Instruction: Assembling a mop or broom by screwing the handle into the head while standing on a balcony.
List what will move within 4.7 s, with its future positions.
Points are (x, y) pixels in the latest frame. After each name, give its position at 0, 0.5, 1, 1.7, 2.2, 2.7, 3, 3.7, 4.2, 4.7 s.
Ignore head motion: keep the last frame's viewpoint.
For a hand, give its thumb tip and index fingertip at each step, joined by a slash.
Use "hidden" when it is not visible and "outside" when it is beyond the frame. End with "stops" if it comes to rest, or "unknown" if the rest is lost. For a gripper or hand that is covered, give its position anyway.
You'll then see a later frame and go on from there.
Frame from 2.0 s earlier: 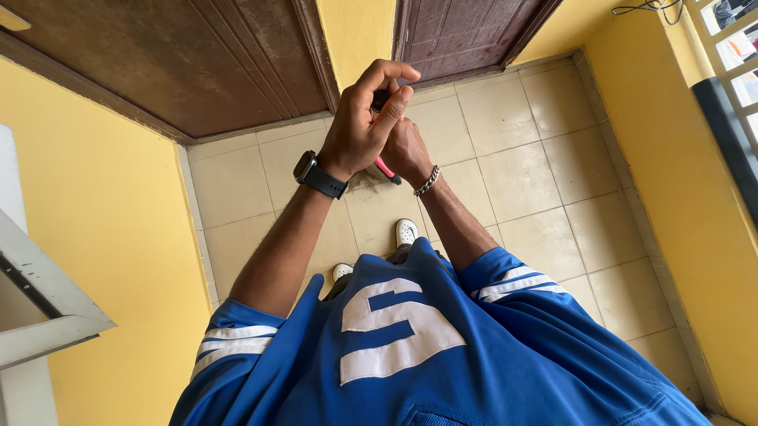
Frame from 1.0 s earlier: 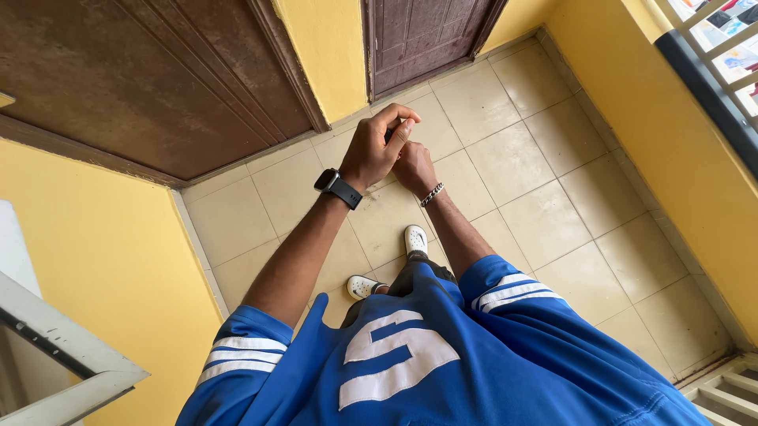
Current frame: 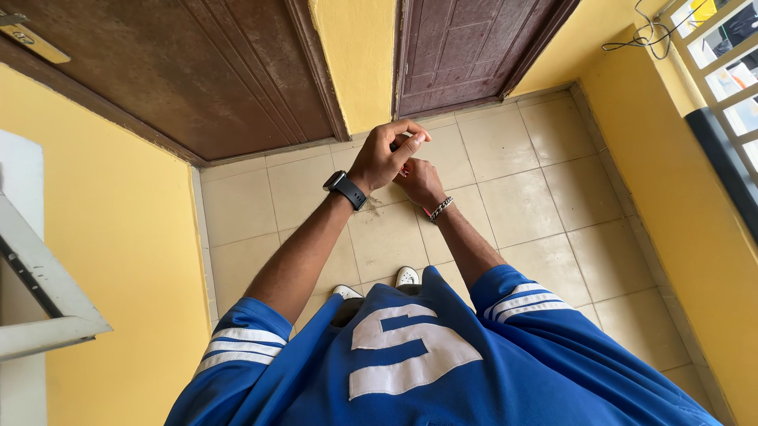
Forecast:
broom with pink head and black-capped handle: (404, 172) (418, 177) (409, 181) (400, 181) (401, 177) (396, 172) (396, 169) (403, 170) (398, 170) (397, 170)
left hand: (421, 140)/(425, 141) (445, 140)/(449, 140) (438, 154)/(441, 147) (424, 141)/(423, 143) (429, 142)/(428, 145) (417, 153)/(418, 126) (408, 152)/(412, 128) (430, 145)/(419, 139) (421, 139)/(408, 136) (404, 134)/(398, 105)
right hand: (389, 174)/(398, 173) (404, 176)/(410, 174) (397, 173)/(403, 160) (390, 167)/(397, 156) (393, 165)/(400, 157) (391, 163)/(398, 151) (397, 163)/(400, 164) (401, 155)/(406, 149) (399, 152)/(402, 153) (389, 159)/(396, 151)

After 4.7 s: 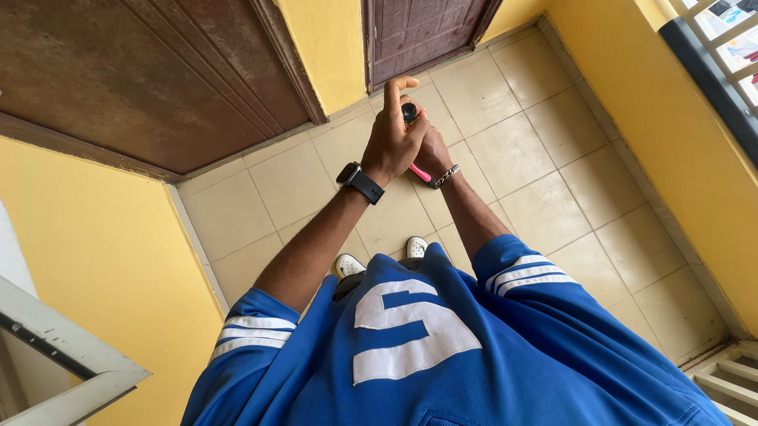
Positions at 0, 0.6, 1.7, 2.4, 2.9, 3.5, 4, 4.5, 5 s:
broom with pink head and black-capped handle: (412, 151) (410, 157) (355, 181) (385, 168) (367, 171) (383, 155) (365, 178) (352, 176) (370, 170)
left hand: (423, 113)/(413, 81) (434, 114)/(422, 94) (375, 116)/(385, 95) (406, 127)/(416, 116) (387, 139)/(390, 146) (423, 152)/(423, 147) (399, 137)/(401, 138) (396, 135)/(395, 131) (407, 149)/(408, 146)
right hand: (398, 140)/(404, 131) (390, 146)/(394, 128) (350, 158)/(352, 160) (376, 159)/(384, 162) (362, 178)/(359, 173) (344, 151)/(345, 135) (347, 162)/(347, 141) (338, 152)/(340, 130) (351, 150)/(357, 133)

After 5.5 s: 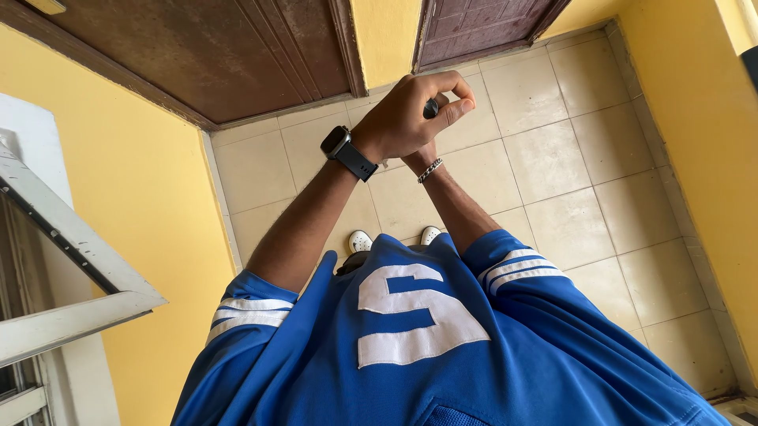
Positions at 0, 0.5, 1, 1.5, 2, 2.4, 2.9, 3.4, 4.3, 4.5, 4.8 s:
broom with pink head and black-capped handle: (424, 118) (406, 106) (407, 117) (415, 116) (363, 114) (395, 106) (422, 102) (419, 115) (436, 109) (438, 110) (427, 118)
left hand: (469, 111)/(468, 106) (471, 117)/(468, 113) (440, 115)/(433, 112) (455, 105)/(447, 103) (414, 115)/(407, 110) (430, 101)/(422, 96) (458, 94)/(449, 89) (452, 116)/(442, 116) (478, 110)/(454, 119) (472, 115)/(462, 114) (459, 118)/(454, 120)
right hand: (379, 118)/(388, 99) (379, 118)/(383, 105) (372, 120)/(373, 114) (376, 125)/(380, 113) (357, 126)/(357, 111) (369, 119)/(370, 109) (395, 110)/(397, 96) (408, 116)/(414, 105) (412, 109)/(425, 104) (427, 112)/(435, 109) (424, 122)/(422, 113)

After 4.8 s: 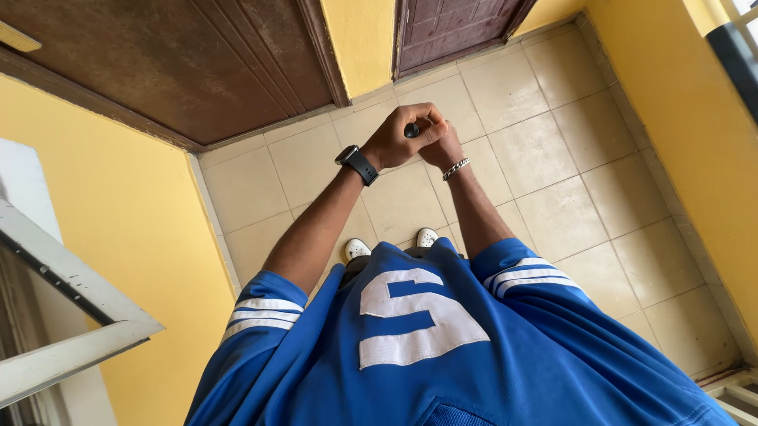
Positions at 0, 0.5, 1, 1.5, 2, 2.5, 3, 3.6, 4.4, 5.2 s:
broom with pink head and black-capped handle: (413, 131) (384, 133) (415, 124) (410, 130) (372, 120) (378, 134) (387, 110) (367, 144) (404, 103) (422, 155)
left hand: (444, 131)/(439, 133) (402, 80)/(399, 95) (448, 75)/(438, 72) (429, 62)/(428, 71) (377, 45)/(374, 54) (421, 48)/(420, 44) (399, 72)/(390, 62) (404, 66)/(398, 55) (432, 96)/(429, 84) (461, 107)/(468, 99)
right hand: (412, 133)/(409, 125) (370, 141)/(386, 140) (407, 118)/(414, 119) (396, 132)/(408, 123) (361, 127)/(370, 120) (380, 114)/(382, 114) (387, 118)/(391, 108) (374, 122)/(373, 118) (407, 120)/(403, 110) (419, 128)/(423, 118)

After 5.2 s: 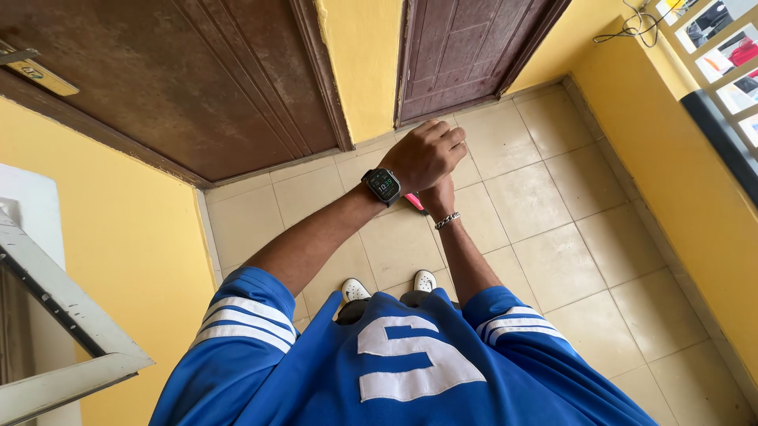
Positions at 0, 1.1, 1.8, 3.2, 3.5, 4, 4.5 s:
broom with pink head and black-capped handle: (417, 195) (412, 183) (419, 162) (371, 182) (365, 180) (390, 150) (389, 162)
left hand: (451, 154)/(458, 147) (448, 143)/(453, 137) (450, 157)/(461, 143) (367, 151)/(373, 150) (368, 143)/(376, 142) (409, 135)/(410, 127) (393, 142)/(388, 151)
right hand: (415, 170)/(419, 160) (409, 173)/(409, 169) (410, 180)/(413, 175) (368, 188)/(374, 180) (362, 188)/(368, 183) (387, 160)/(389, 157) (383, 163)/(388, 160)

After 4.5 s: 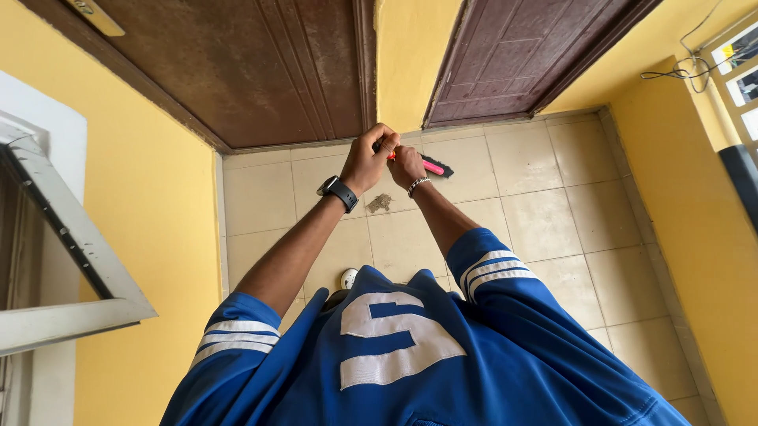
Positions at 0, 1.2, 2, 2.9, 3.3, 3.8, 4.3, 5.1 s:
broom with pink head and black-capped handle: (394, 155) (382, 168) (376, 172) (430, 148) (421, 155) (437, 158) (419, 164) (421, 159)
left hand: (401, 133)/(395, 142) (427, 139)/(419, 151) (408, 154)/(407, 155) (447, 151)/(451, 148) (434, 165)/(439, 161) (448, 166)/(463, 158) (430, 175)/(435, 154) (433, 169)/(429, 156)
right hand: (390, 155)/(395, 154) (376, 171)/(375, 156) (360, 167)/(354, 161) (397, 150)/(409, 136) (395, 168)/(398, 156) (399, 164)/(406, 145) (393, 171)/(400, 160) (396, 166)/(400, 157)

